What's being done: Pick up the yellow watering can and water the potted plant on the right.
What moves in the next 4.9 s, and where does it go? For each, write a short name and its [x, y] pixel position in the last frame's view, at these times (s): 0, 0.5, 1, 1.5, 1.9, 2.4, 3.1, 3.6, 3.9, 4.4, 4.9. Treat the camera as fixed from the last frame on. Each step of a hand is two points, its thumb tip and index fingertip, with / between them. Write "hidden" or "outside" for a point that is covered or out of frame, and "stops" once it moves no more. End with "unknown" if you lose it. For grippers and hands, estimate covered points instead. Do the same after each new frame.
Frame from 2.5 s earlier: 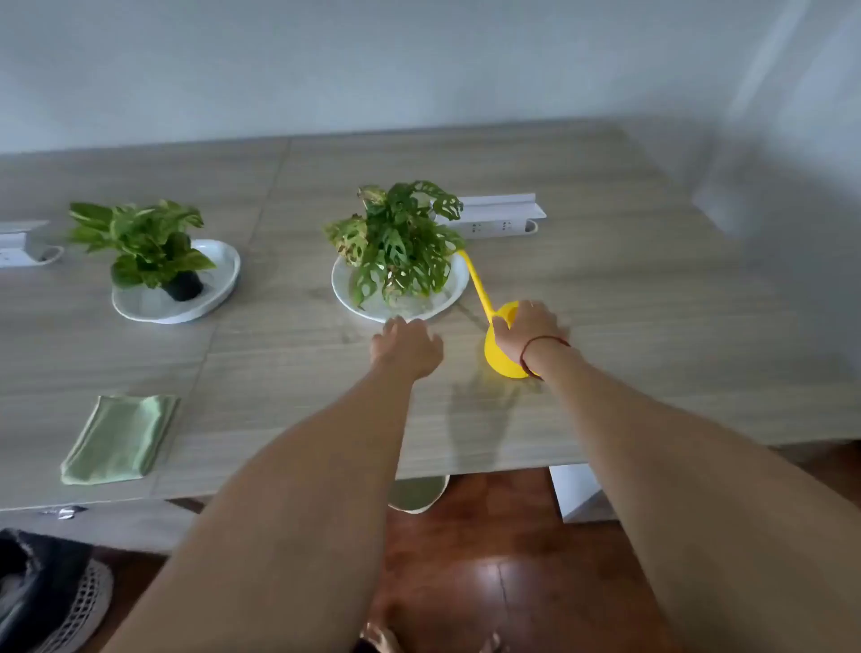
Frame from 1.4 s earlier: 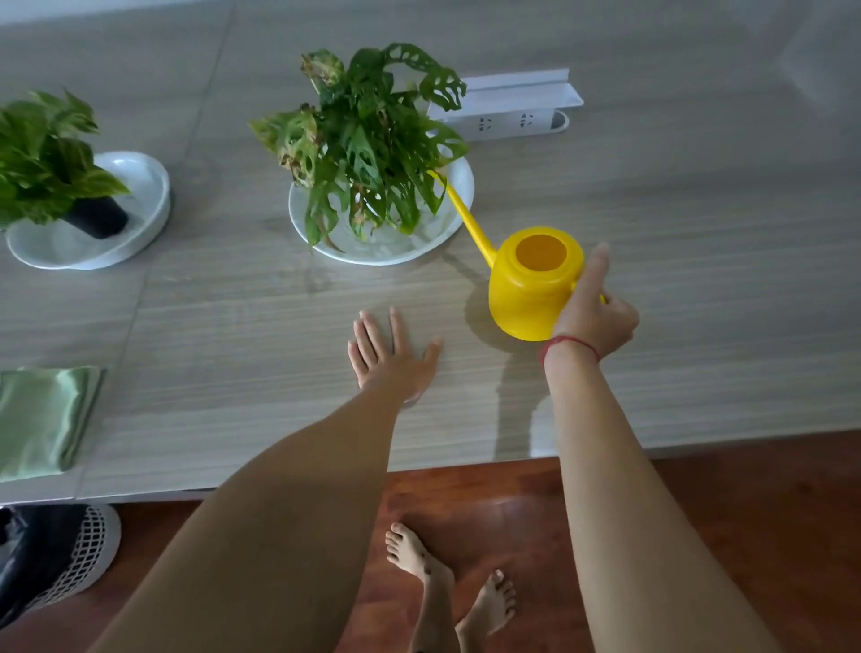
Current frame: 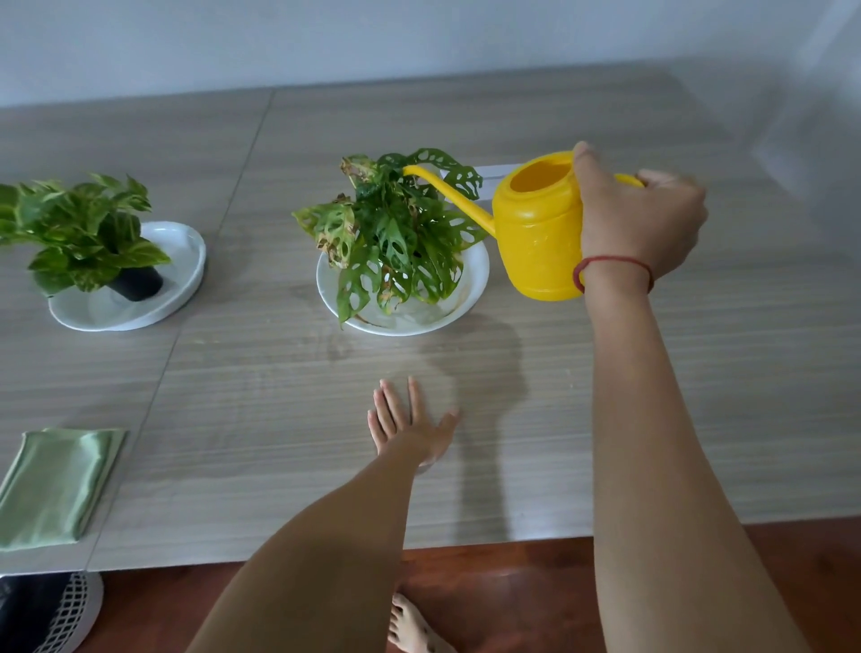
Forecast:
yellow watering can: [542, 229] [538, 198] [531, 214] [534, 209] [534, 216] [562, 219] [546, 213] [554, 209] [559, 206] [543, 199] [523, 203]
right hand: [587, 139]/[608, 189] [582, 97]/[606, 160] [572, 114]/[611, 186] [574, 119]/[593, 187] [570, 120]/[612, 190] [618, 126]/[641, 167] [587, 116]/[627, 188] unknown

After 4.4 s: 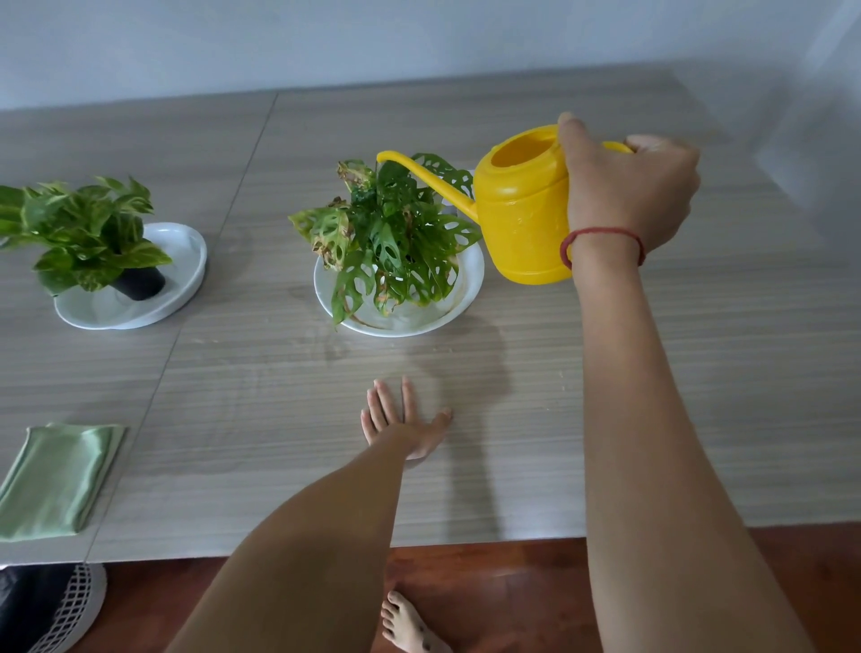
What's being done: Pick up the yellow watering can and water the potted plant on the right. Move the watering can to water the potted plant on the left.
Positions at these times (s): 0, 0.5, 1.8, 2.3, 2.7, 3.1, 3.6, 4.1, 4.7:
yellow watering can: [525, 207] [506, 211] [552, 223] [537, 229] [513, 248] [400, 252] [178, 241] [136, 225] [119, 175]
left hand: [451, 411]/[404, 381] [450, 410]/[403, 382] [450, 411]/[403, 381] [450, 412]/[403, 381] [448, 410]/[403, 381] [377, 376]/[348, 363] [209, 362]/[186, 367] [192, 359]/[157, 354] [193, 357]/[161, 354]
right hand: [576, 109]/[613, 184] [549, 116]/[583, 191] [587, 123]/[603, 171] [586, 131]/[603, 169] [566, 170]/[593, 221] [440, 170]/[459, 236] [198, 180]/[241, 226] [152, 170]/[181, 202] [112, 100]/[164, 145]

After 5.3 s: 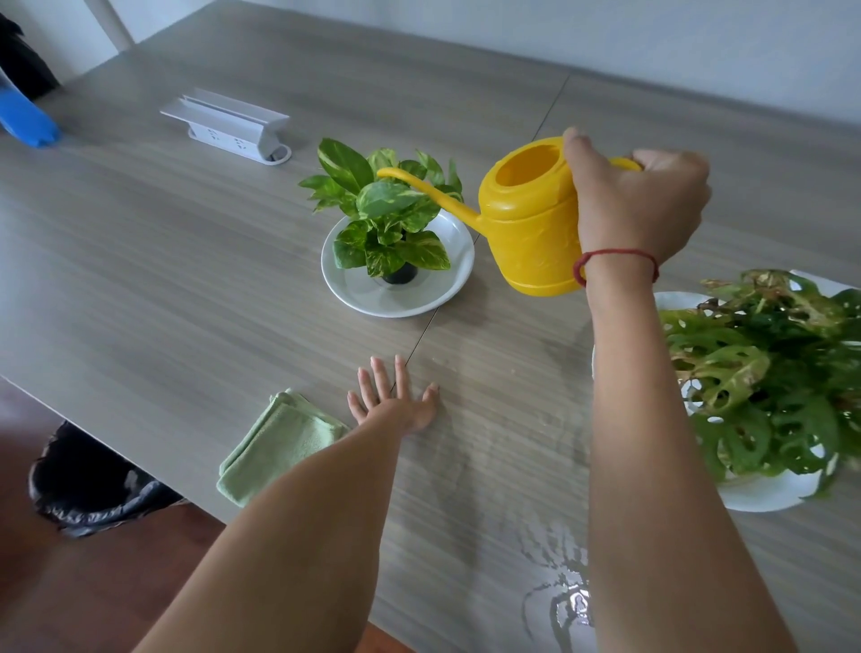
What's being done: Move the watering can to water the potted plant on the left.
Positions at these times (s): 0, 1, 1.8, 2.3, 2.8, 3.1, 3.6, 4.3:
yellow watering can: [533, 219] [545, 227] [551, 225] [545, 214] [561, 232] [557, 213] [529, 214] [504, 200]
right hand: [576, 124]/[611, 195] [599, 129]/[640, 208] [608, 127]/[641, 210] [605, 117]/[639, 202] [613, 134]/[649, 208] [615, 115]/[662, 197] [579, 111]/[621, 194] [553, 101]/[595, 182]

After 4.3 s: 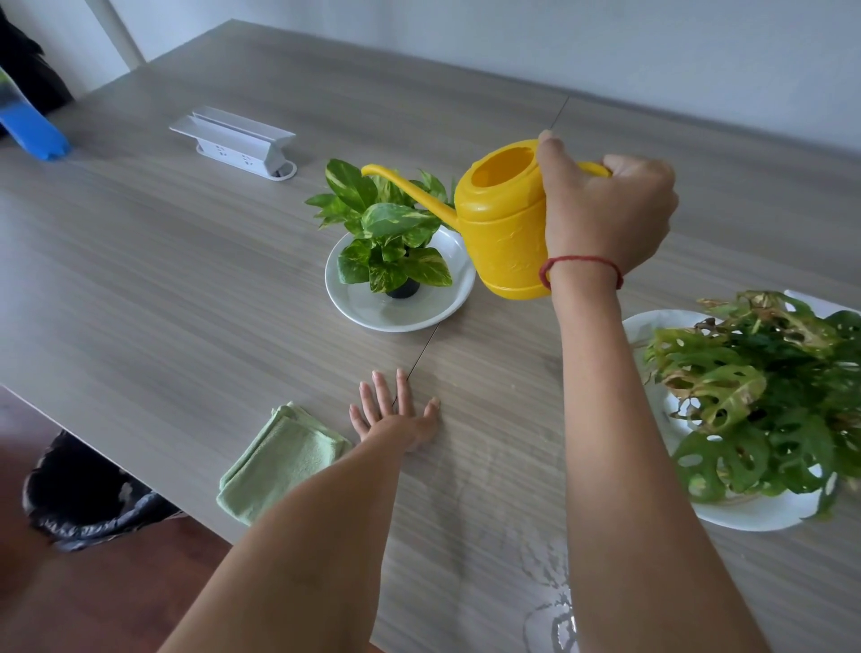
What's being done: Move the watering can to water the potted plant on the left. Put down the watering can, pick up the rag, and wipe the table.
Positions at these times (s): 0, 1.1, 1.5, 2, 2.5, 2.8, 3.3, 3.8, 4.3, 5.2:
yellow watering can: [506, 222] [540, 238] [547, 249] [538, 247] [529, 239] [526, 239] [510, 289] [522, 309] [749, 404] [856, 626]
left hand: [435, 400]/[400, 373] [438, 399]/[400, 373] [438, 400]/[401, 374] [438, 400]/[401, 374] [439, 399]/[401, 373] [437, 399]/[400, 373] [436, 401]/[401, 374] [430, 407]/[399, 374] [637, 527]/[590, 502] outside/[755, 587]
right hand: [554, 130]/[594, 207] [591, 150]/[617, 220] [607, 165]/[645, 238] [597, 162]/[636, 234] [582, 150]/[624, 225] [582, 150]/[619, 225] [572, 245]/[588, 314] [591, 296]/[607, 368] outside outside

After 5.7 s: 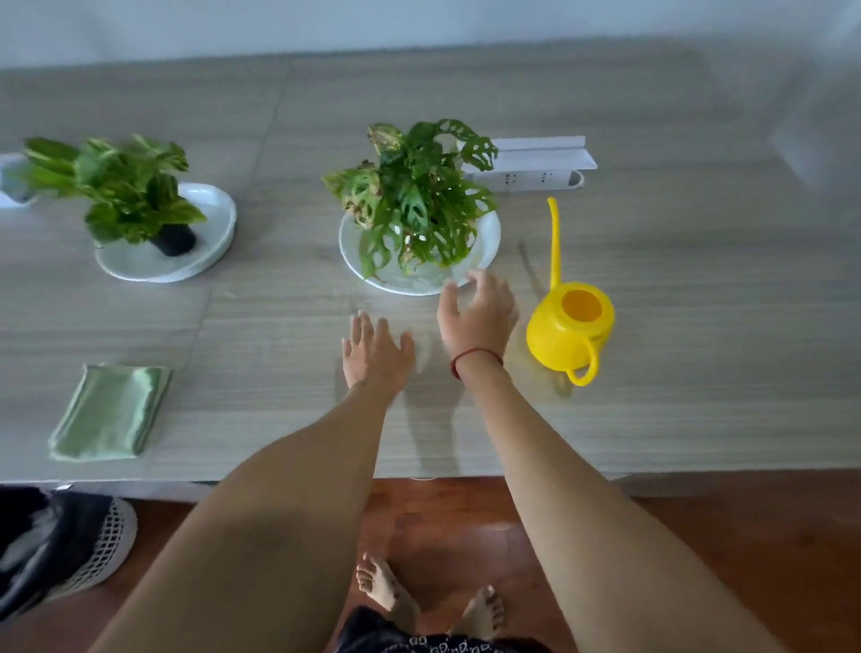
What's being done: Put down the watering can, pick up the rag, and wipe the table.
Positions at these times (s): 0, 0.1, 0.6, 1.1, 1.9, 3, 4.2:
light green folded rag: [110, 411] [110, 411] [141, 408] [221, 383] [236, 339] [291, 328] [401, 388]
left hand: [402, 329]/[379, 316] [337, 341]/[313, 329] [89, 405]/[75, 403] [175, 373]/[173, 371] [129, 338]/[117, 318] [134, 351]/[123, 328] [234, 372]/[222, 351]
right hand: [454, 280]/[468, 277] [382, 306]/[399, 293] [130, 393]/[159, 391] [198, 382]/[208, 377] [167, 337]/[191, 311] [240, 325]/[253, 300] [359, 388]/[375, 357]

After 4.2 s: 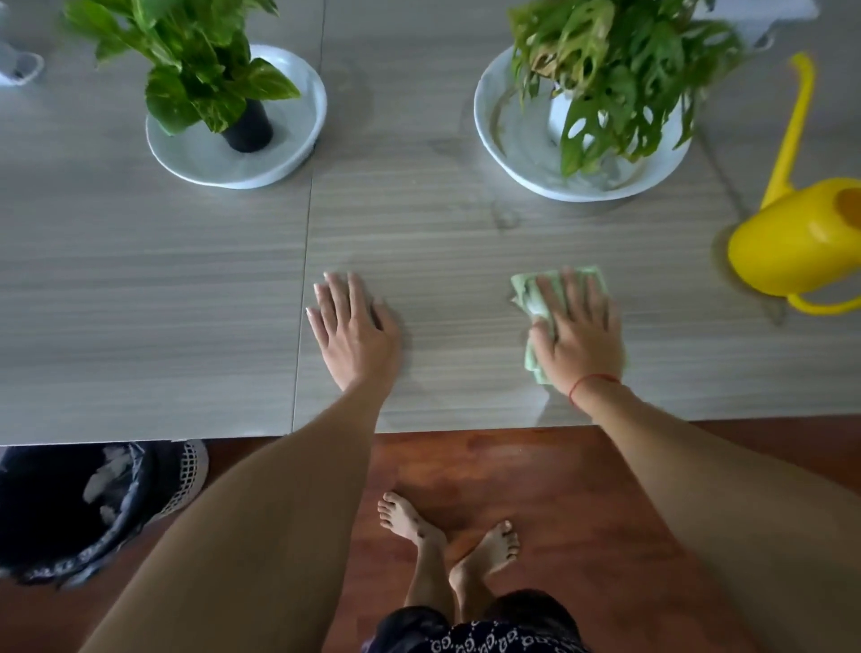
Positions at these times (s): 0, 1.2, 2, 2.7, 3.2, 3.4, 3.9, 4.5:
light green folded rag: [565, 320] [549, 365] [555, 285] [481, 254] [468, 233] [444, 219] [393, 235] [353, 217]
left hand: [374, 304]/[349, 277] [432, 312]/[408, 281] [399, 264]/[383, 242] [358, 231]/[341, 204] [323, 228]/[311, 207] [319, 226]/[302, 203] [272, 238]/[266, 219] [268, 241]/[258, 213]
right hand: [539, 322]/[542, 283] [526, 374]/[523, 330] [526, 278]/[537, 245] [461, 256]/[460, 226] [445, 230]/[450, 200] [410, 217]/[420, 185] [361, 239]/[364, 206] [320, 225]/[322, 192]

